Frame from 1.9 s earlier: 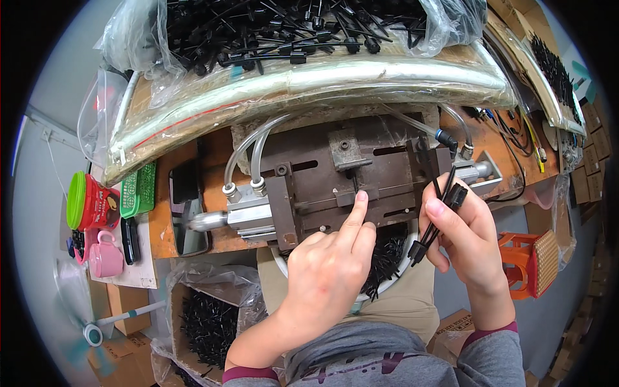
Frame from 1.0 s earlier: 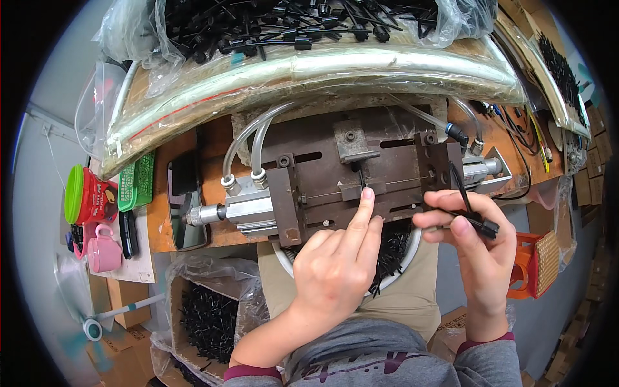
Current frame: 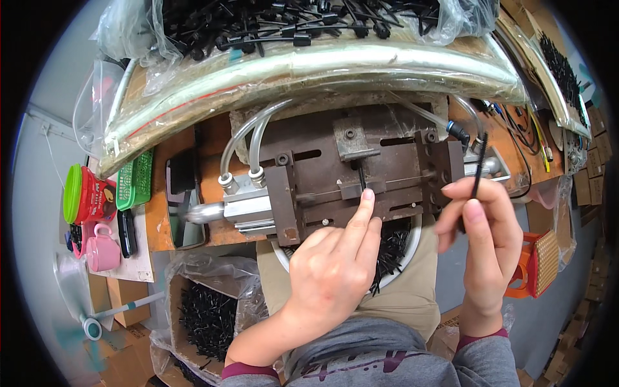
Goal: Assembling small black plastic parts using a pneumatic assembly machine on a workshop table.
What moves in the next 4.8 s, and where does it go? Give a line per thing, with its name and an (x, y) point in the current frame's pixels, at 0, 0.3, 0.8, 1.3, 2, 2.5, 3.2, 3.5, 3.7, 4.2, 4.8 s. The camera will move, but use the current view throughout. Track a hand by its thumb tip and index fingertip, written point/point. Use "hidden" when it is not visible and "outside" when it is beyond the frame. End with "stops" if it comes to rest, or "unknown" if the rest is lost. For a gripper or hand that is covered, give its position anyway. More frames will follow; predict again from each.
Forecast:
black plastic stem part: (477, 184) (383, 173) (347, 176) (362, 172) hidden hidden hidden hidden hidden hidden hidden
bunch of black plastic stem parts: hidden hidden hidden (332, 9) (407, 185) (480, 211) (438, 228) (450, 233) (459, 231) (444, 236) (466, 240)
black plastic stem part: hidden hidden hidden hidden (359, 259) (361, 187) (365, 200) hidden hidden hidden hidden
black plastic stem part: hidden hidden hidden hidden hidden hidden (409, 253) (362, 190) (361, 180) (364, 200) hidden
black plastic stem part: hidden hidden hidden hidden hidden hidden hidden hidden hidden (414, 268) (359, 189)
left hand: (369, 246)/(370, 224) (382, 245)/(386, 231) (350, 250)/(360, 224) (366, 241)/(368, 223) (369, 278)/(372, 234) (367, 251)/(371, 227) (394, 287)/(403, 259) (372, 251)/(371, 234) (372, 240)/(370, 225) (391, 273)/(408, 254) (364, 258)/(366, 238)
right hand: (467, 205)/(450, 190) (395, 199)/(371, 197) (291, 39)/(306, 0) (345, 15)/outside (397, 225)/(390, 210) (460, 196)/(443, 199) (423, 212)/(413, 218) (445, 205)/(437, 211) (447, 214)/(445, 214) (423, 231)/(424, 231) (442, 235)/(446, 218)

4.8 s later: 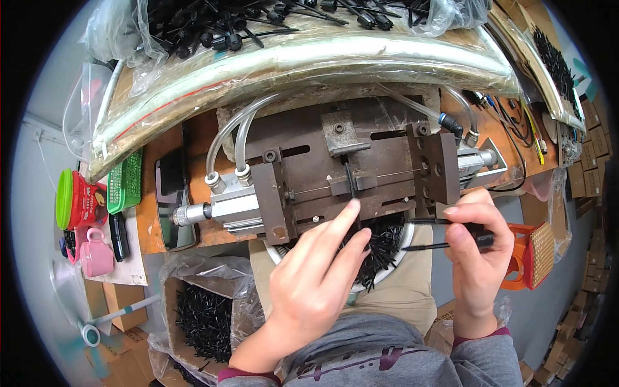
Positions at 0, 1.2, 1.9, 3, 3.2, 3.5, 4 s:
bunch of black plastic stem parts: (462, 235) (413, 206) (470, 202) (353, 174) hidden hidden hidden
black plastic stem part: hidden (392, 219) (354, 172) hidden hidden hidden hidden
black plastic stem part: hidden hidden hidden outside (405, 86) (395, 179) (356, 171)
left hand: (358, 255)/(360, 235) (389, 268)/(401, 247) (359, 244)/(362, 221) outside (406, 118)/(401, 121) (326, 192)/(342, 175) (316, 255)/(304, 183)
right hand: (438, 230)/(441, 213) (416, 224)/(417, 192) (448, 258)/(464, 190) (368, 240)/(371, 213) (399, 215)/(413, 183) (387, 246)/(393, 225) (368, 240)/(366, 224)

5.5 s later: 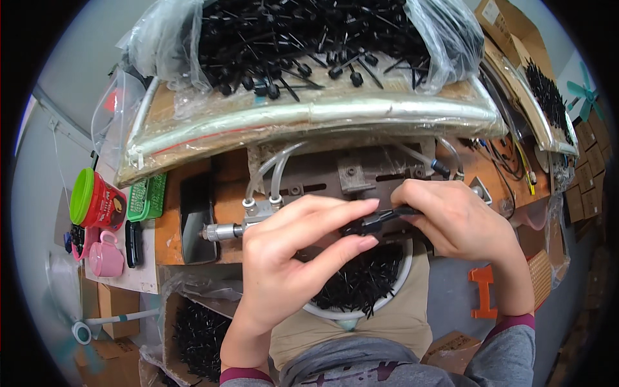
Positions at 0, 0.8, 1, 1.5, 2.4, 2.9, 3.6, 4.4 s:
bunch of black plastic stem parts: (397, 213) (383, 236) (397, 241) (418, 244) (442, 255) (417, 261) (415, 230) (361, 206)
black plastic stem part: hidden (367, 223) (375, 228) (359, 208) hidden hidden hidden hidden
black plastic stem part: hidden hidden hidden hidden (360, 209) (364, 234) hidden hidden
black plastic stem part: hidden hidden hidden hidden hidden (390, 242) (364, 223) hidden
bunch of black plastic stem parts: hidden hidden hidden hidden hidden hidden (349, 70) (338, 78)
left hand: (356, 245)/(366, 200) (365, 275)/(377, 254) (365, 280)/(371, 256) (368, 261)/(367, 245) (364, 263)/(365, 248) (386, 290)/(390, 271) (384, 284)/(393, 261) (370, 262)/(367, 248)
right hand: (408, 217)/(407, 201) (384, 260)/(372, 257) (395, 257)/(381, 255) (413, 262)/(405, 259) (435, 253)/(418, 264) (415, 245)/(396, 263) (396, 223)/(396, 233) (351, 72)/(331, 64)

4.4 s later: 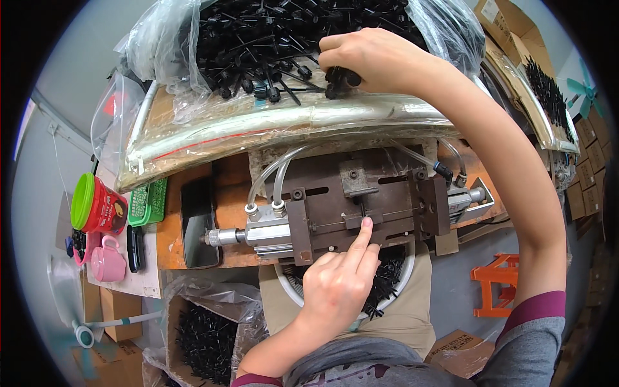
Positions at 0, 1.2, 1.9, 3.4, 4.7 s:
bunch of black plastic stem parts: (339, 79) (402, 51) (406, 50) (436, 226) (407, 245)
black plastic stem part: hidden (345, 128) (364, 216) hidden hidden
left hand: (373, 264)/(370, 250) (343, 179)/(330, 145) (371, 270)/(368, 257) (377, 275)/(377, 247) (396, 291)/(395, 265)
right hand: (352, 73)/(332, 65) (434, 41)/(413, 36) (400, 43)/(398, 44) (440, 211)/(432, 215) (401, 276)/(400, 254)

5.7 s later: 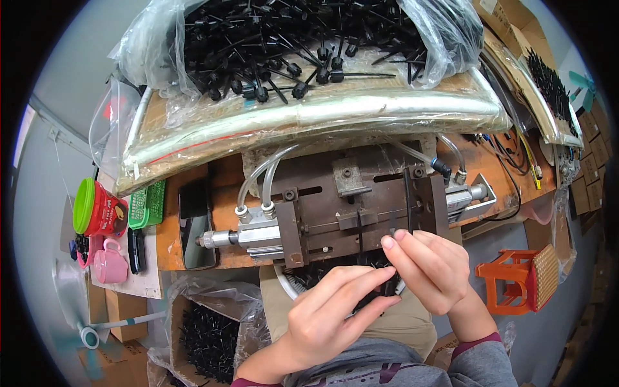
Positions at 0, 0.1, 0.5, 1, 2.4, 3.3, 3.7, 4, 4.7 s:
bunch of black plastic stem parts: (409, 218) (417, 206) (426, 231) (360, 218) hidden hidden hidden hidden hidden
black plastic stem part: (392, 256) (370, 245) (356, 210) hidden hidden hidden hidden hidden hidden
black plastic stem part: (356, 75) (356, 75) (356, 75) (357, 75) (358, 207) hidden hidden hidden hidden
bunch of black plastic stem parts: hidden hidden hidden hidden (328, 72) (424, 203) (420, 206) (418, 208) (403, 225)
black plastic stem part: hidden hidden hidden hidden hidden hidden (394, 254) (366, 238) (359, 226)
left hand: (387, 299)/(385, 270) (377, 290)/(375, 265) (367, 268)/(364, 250) (339, 90)/(341, 71) (369, 266)/(366, 253) (362, 274)/(364, 257) (375, 280)/(376, 250) (373, 287)/(374, 266) (387, 292)/(388, 262)
right hand: (395, 258)/(394, 239) (398, 246)/(403, 222) (410, 247)/(425, 214) (383, 270)/(379, 257) (345, 77)/(325, 61) (417, 213)/(412, 184) (417, 238)/(411, 213) (414, 229)/(406, 205) (397, 263)/(396, 242)

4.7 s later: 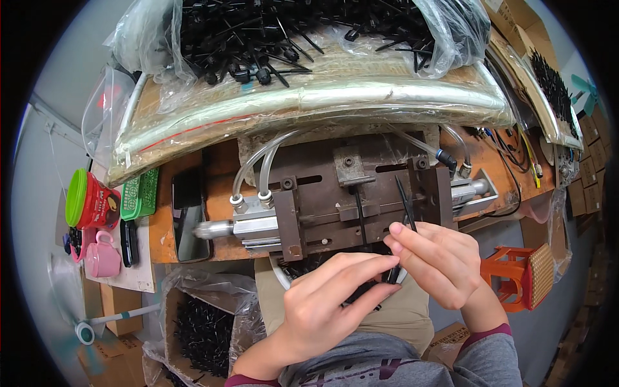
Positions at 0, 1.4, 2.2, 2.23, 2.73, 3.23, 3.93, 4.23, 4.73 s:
bunch of black plastic stem parts: (406, 218) (358, 203) hidden hidden hidden hidden hidden hidden hidden
black plastic stem part: hidden (281, 68) (296, 201) (297, 201) (313, 208) (351, 213) (352, 216) (358, 202) (357, 200)
clump of black plastic stem parts: hidden hidden (252, 32) (251, 32) (277, 49) (318, 53) (317, 58) stops
black plastic stem part: hidden hidden hidden hidden hidden hidden (395, 184) (382, 204) (379, 220)
left hand: (388, 287)/(391, 257) (266, 76)/(256, 59) (318, 276)/(311, 256) (321, 277)/(314, 257) (330, 281)/(326, 260) (361, 278)/(362, 262) (361, 276)/(361, 259) (363, 262)/(363, 245) (365, 261)/(364, 242)
right hand: (400, 257)/(400, 235) (374, 261)/(375, 255) (208, 68)/(231, 20) (208, 66)/(231, 19) (269, 58)/(264, 28) (355, 64)/(331, 23) (429, 170)/(428, 164) (407, 251)/(400, 220) (372, 256)/(375, 235)

